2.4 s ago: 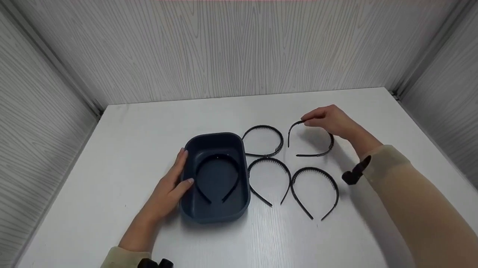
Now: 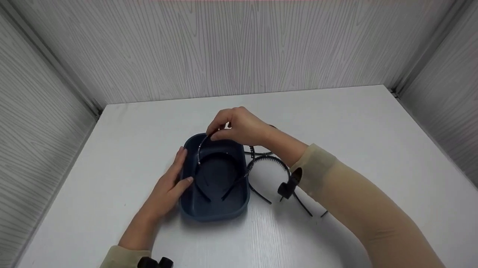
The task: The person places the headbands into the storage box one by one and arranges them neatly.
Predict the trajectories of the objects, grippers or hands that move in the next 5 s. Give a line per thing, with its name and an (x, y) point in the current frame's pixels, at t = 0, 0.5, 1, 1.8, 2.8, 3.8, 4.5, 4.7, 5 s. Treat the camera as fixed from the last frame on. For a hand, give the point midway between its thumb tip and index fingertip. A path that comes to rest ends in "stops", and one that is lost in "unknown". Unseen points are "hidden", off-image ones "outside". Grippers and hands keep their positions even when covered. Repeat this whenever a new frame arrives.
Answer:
black toothed headband: hidden (220, 160) (219, 166) (219, 170) (218, 173) hidden (218, 175) stops

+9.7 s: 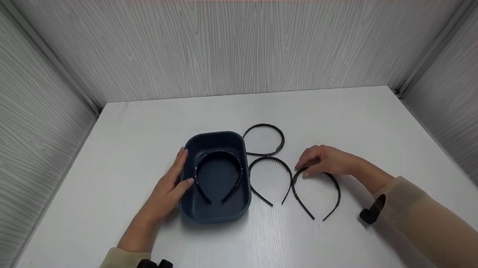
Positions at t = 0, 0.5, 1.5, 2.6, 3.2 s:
black toothed headband: (317, 191) (316, 192) (317, 191) (318, 189) (319, 181)

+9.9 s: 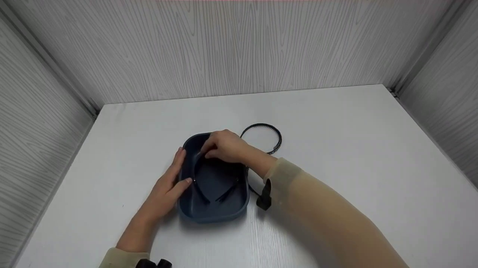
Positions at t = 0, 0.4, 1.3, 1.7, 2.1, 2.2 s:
right hand: (200, 151) (200, 151) (198, 151) (196, 146) (214, 127) (216, 126)

